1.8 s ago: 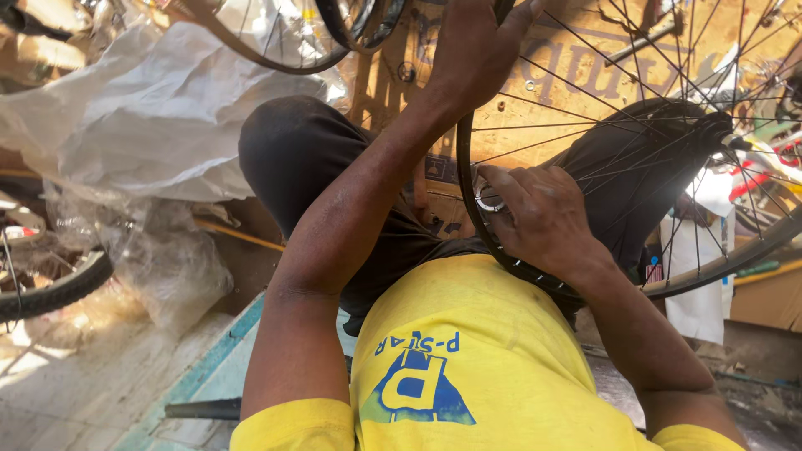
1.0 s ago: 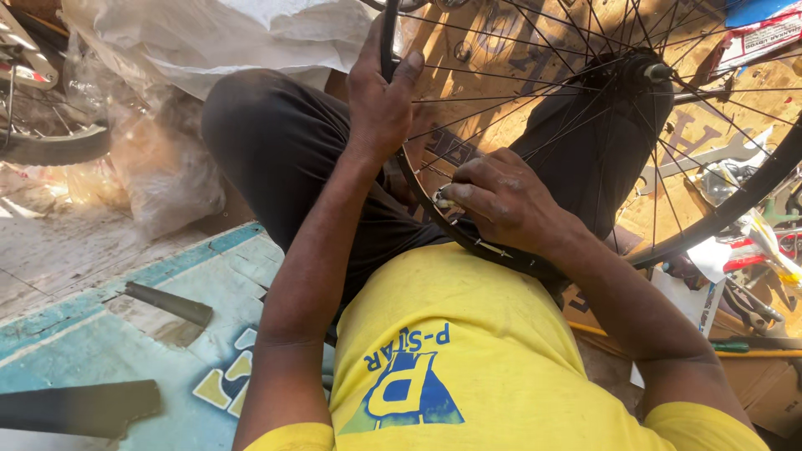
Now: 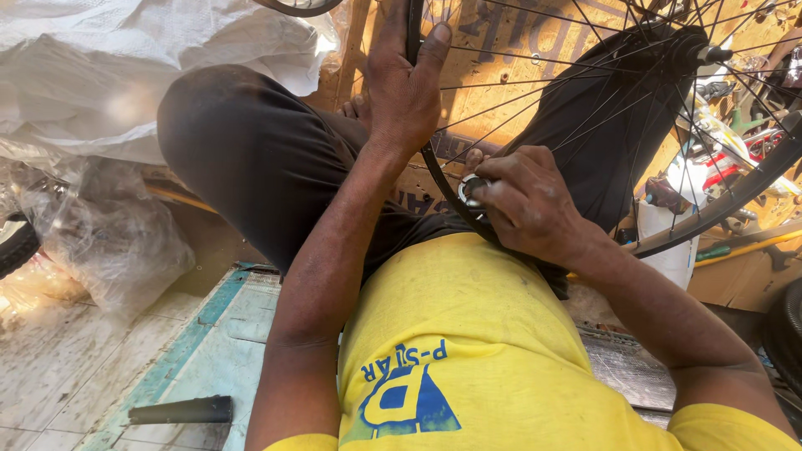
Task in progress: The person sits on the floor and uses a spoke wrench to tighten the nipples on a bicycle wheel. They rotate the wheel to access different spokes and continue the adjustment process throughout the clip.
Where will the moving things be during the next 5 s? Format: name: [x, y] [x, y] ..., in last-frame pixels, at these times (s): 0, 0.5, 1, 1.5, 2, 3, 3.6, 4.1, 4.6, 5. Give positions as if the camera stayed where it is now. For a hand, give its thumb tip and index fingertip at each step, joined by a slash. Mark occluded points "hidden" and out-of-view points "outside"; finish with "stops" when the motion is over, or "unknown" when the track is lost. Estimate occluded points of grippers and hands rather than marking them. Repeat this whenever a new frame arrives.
black spoked bicycle wheel: [687, 53] [692, 56] [713, 75] [724, 77] [725, 85] [719, 81] [723, 78] [724, 81] [707, 87] [705, 88]
round silver spoke wrench: [471, 190] [482, 202] [479, 194] [480, 201] [480, 195] [474, 190] [499, 163] [474, 147] [461, 173] [471, 174]
left hand: [443, 33]/outside [446, 44]/outside [459, 32]/outside [464, 27]/[454, 8] [477, 32]/outside [473, 25]/[464, 0] [472, 29]/[461, 6] [479, 30]/[461, 0] [471, 15]/[457, 8] [471, 19]/outside
right hand: [474, 198]/[470, 186] [484, 215]/[471, 175] [486, 208]/[477, 171] [481, 203]/[482, 184] [487, 194]/[480, 165] [484, 194]/[469, 163] [512, 158]/[492, 144] [485, 163]/[474, 146] [474, 188]/[467, 162] [473, 191]/[467, 157]

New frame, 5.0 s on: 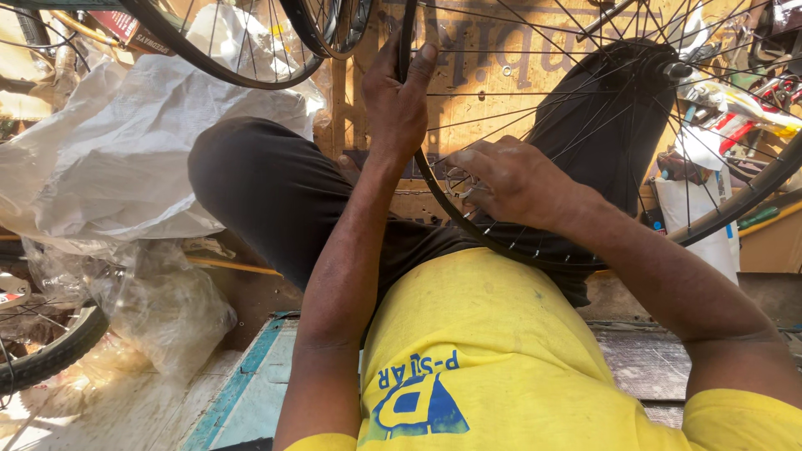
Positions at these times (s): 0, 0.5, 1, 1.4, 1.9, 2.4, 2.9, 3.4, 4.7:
black spoked bicycle wheel: [654, 69] [656, 71] [659, 74] [660, 71] [657, 72] [653, 75] [658, 72] [643, 86] [657, 71]
round silver spoke wrench: [459, 183] [458, 183] [459, 185] [460, 183] [459, 183] [458, 189] [490, 162] [476, 171] [466, 192]
left hand: [432, 51]/[423, 30] [431, 55]/[423, 31] [435, 57]/[428, 39] [435, 56]/[426, 36] [432, 57]/[428, 45] [430, 63]/[417, 34] [430, 68]/[416, 43] [413, 70]/[411, 65] [432, 66]/[419, 45]
right hand: [464, 198]/[452, 169] [464, 198]/[463, 179] [465, 200]/[465, 182] [469, 214]/[469, 194] [467, 211]/[464, 187] [465, 205]/[459, 174] [510, 171]/[496, 164] [476, 185]/[481, 167] [472, 196]/[466, 180]

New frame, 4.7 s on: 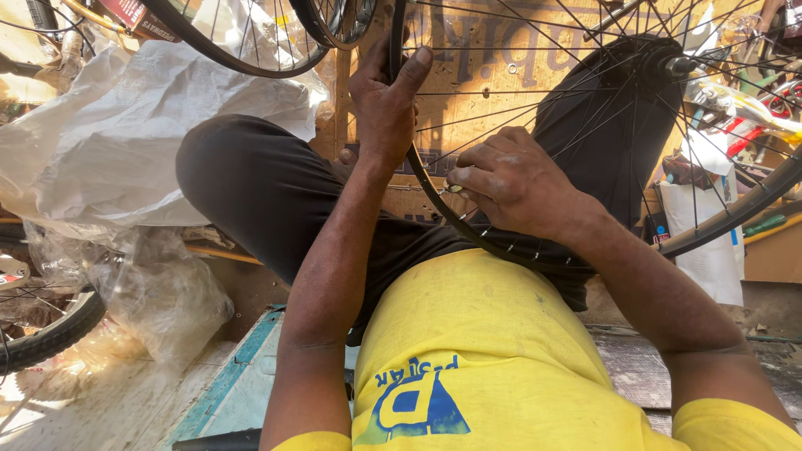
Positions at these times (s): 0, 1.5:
left hand: [423, 58]/[412, 36] [447, 40]/[428, 8]

